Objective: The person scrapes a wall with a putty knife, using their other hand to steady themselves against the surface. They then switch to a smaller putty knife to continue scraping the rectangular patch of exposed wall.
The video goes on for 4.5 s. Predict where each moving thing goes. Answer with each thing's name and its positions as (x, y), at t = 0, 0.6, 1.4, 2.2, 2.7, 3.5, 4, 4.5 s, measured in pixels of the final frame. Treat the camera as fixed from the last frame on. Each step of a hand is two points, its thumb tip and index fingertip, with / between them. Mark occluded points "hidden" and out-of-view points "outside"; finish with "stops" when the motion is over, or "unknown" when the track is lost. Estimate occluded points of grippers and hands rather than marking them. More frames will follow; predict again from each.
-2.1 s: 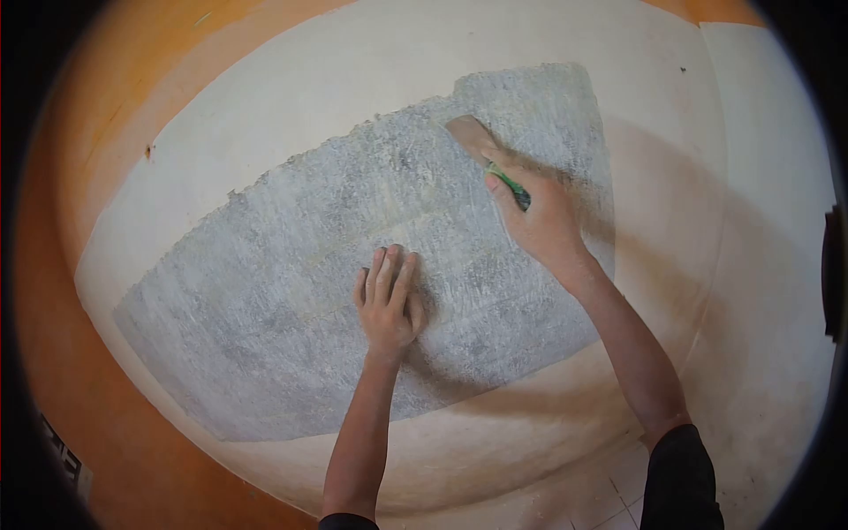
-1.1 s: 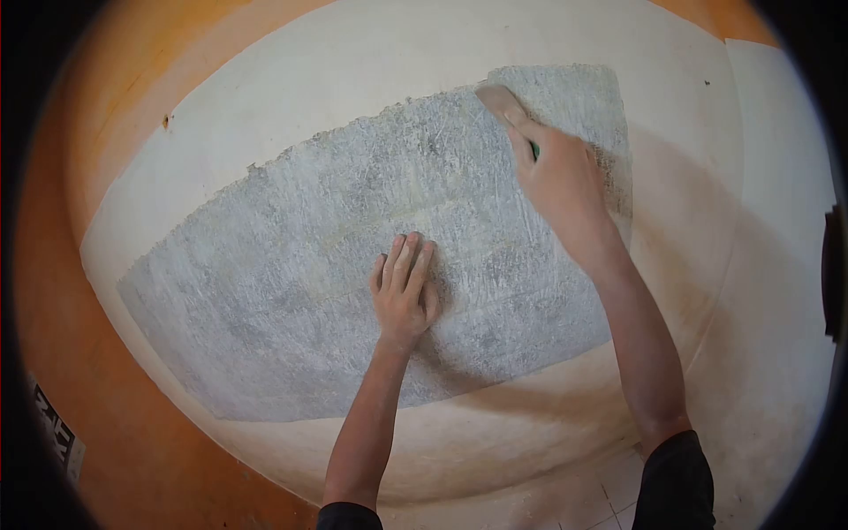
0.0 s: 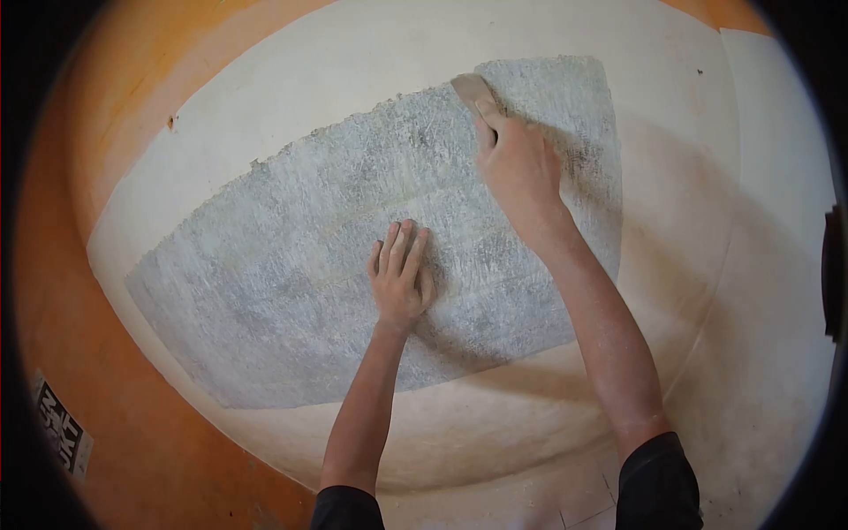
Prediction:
green-handled metal putty knife: (485, 111) (481, 106) (500, 102) (481, 104) (489, 86) (477, 114) (475, 124) (480, 115)
right hand: (487, 129)/(486, 119) (478, 128)/(480, 115) (497, 118)/(497, 104) (477, 124)/(479, 109) (483, 100)/(485, 84) (473, 133)/(472, 111) (476, 143)/(476, 132) (476, 127)/(476, 111)

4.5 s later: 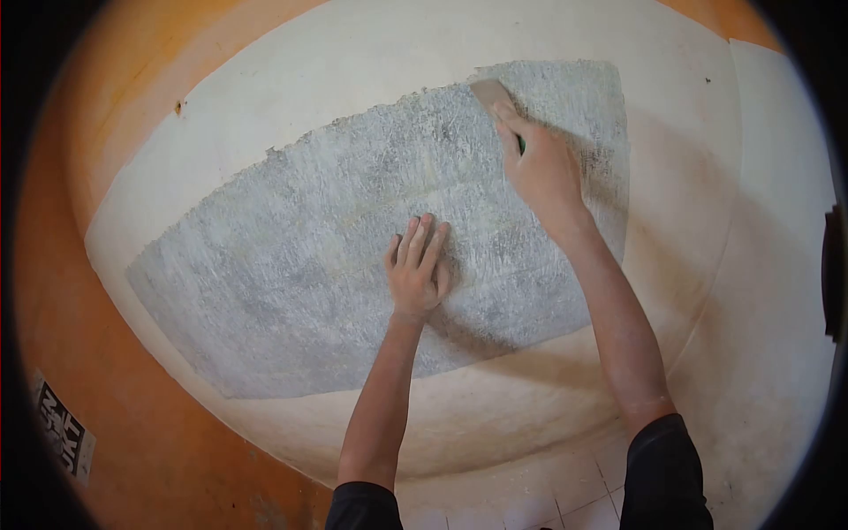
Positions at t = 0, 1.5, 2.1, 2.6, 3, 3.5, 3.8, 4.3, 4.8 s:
green-handled metal putty knife: (506, 115) (495, 135) (492, 130) (485, 124) (491, 120) (494, 116) (504, 119) (503, 115) (496, 116)
left hand: (434, 258)/(442, 226) (505, 150)/(479, 138) (503, 138)/(482, 129) (503, 139)/(481, 131) (502, 138)/(488, 142) (507, 132)/(487, 127) (517, 125)/(496, 126) (512, 127)/(494, 124) (511, 131)/(489, 118)
right hand: (503, 127)/(502, 111) (581, 227)/(587, 201) stops

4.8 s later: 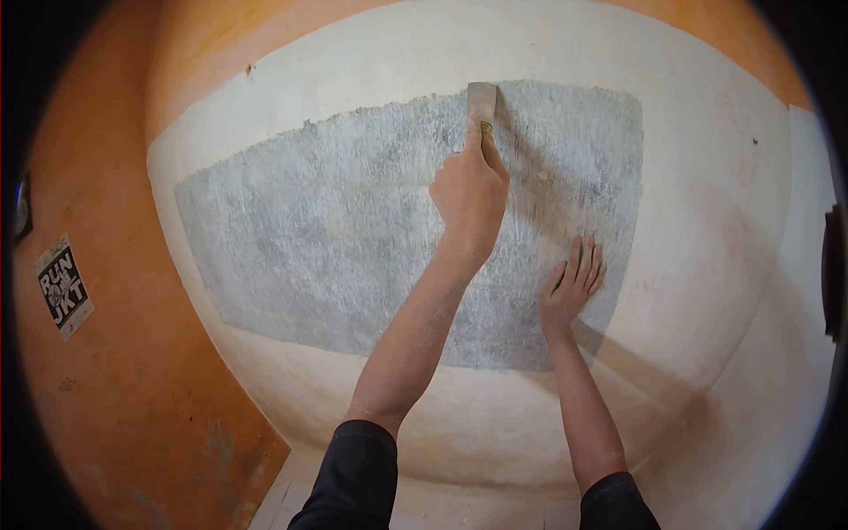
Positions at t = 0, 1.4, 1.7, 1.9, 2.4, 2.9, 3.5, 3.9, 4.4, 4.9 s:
green-handled metal putty knife: (480, 125) (459, 140) (458, 133) (458, 131) (458, 127) (465, 125) (466, 123) (464, 126) (470, 129) (476, 128)
left hand: (489, 139)/(477, 127) (460, 146)/(454, 138) (464, 144)/(456, 136) (464, 140)/(456, 136) (463, 135)/(456, 131) (468, 131)/(461, 130) (469, 127)/(465, 125) (464, 135)/(459, 130) (475, 139)/(467, 137) (482, 135)/(476, 131)

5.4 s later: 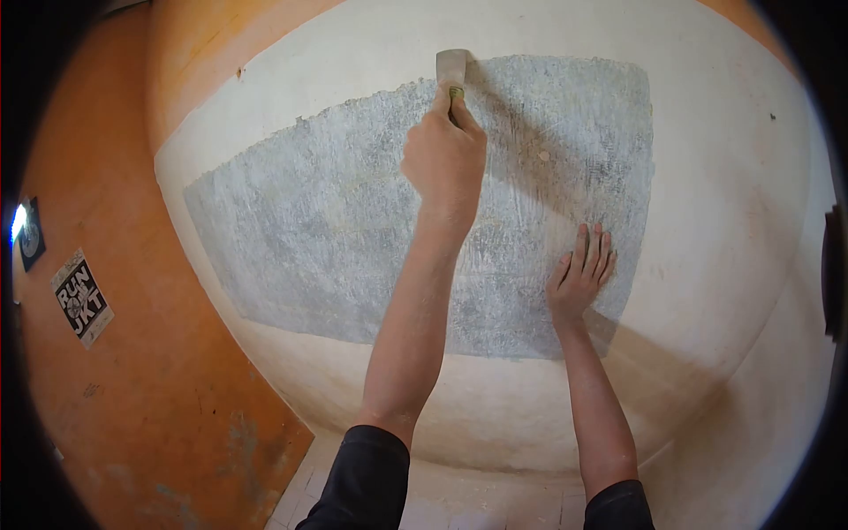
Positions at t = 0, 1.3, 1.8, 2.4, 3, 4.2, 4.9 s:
green-handled metal putty knife: (452, 93) (464, 105) (468, 105) (433, 120) (432, 110) (433, 89) (445, 120)
left hand: (458, 105)/(448, 96) (473, 119)/(468, 116) (478, 121)/(473, 123) (441, 132)/(432, 127) (441, 116)/(436, 117) (448, 102)/(446, 107) (449, 121)/(446, 116)

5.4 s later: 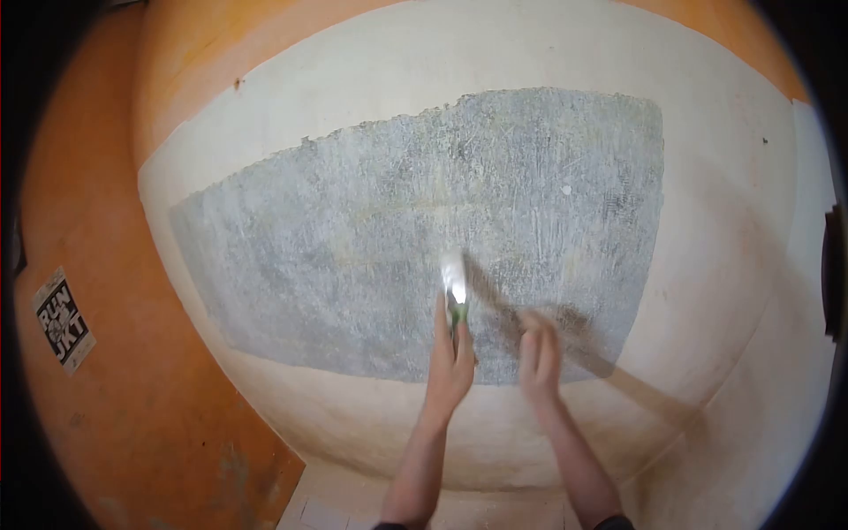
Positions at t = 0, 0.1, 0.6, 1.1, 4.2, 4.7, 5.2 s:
green-handled metal putty knife: (456, 301) (462, 331) (499, 243) (467, 148) hidden hidden (455, 156)
left hand: (463, 324)/(441, 294) (463, 355)/(440, 329) (333, 357)/(325, 342) (333, 347)/(309, 338) unknown
right hand: (524, 336)/(528, 313) (481, 356)/(480, 343) (493, 265)/(506, 231) (465, 171)/(470, 142) unknown

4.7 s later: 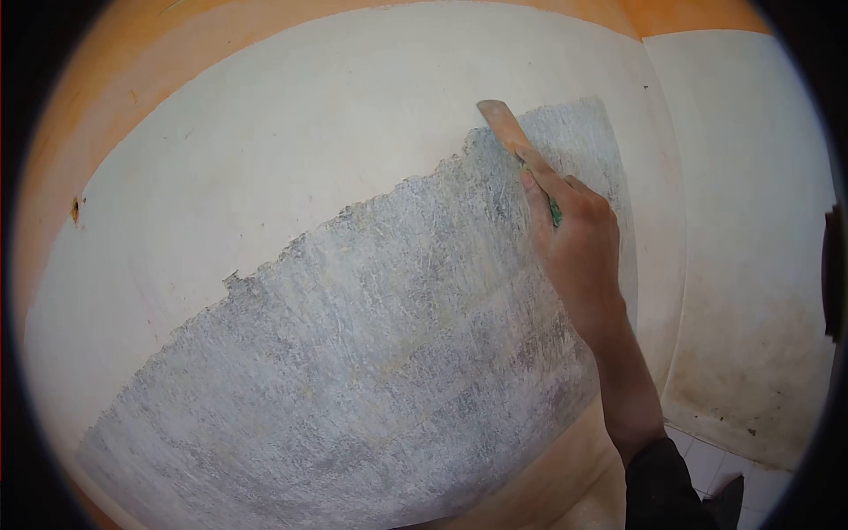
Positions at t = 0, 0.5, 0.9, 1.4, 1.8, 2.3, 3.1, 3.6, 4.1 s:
green-handled metal putty knife: hidden (528, 212) (550, 212) (561, 211) (568, 221) (526, 199) (516, 206) (527, 207) (517, 224)

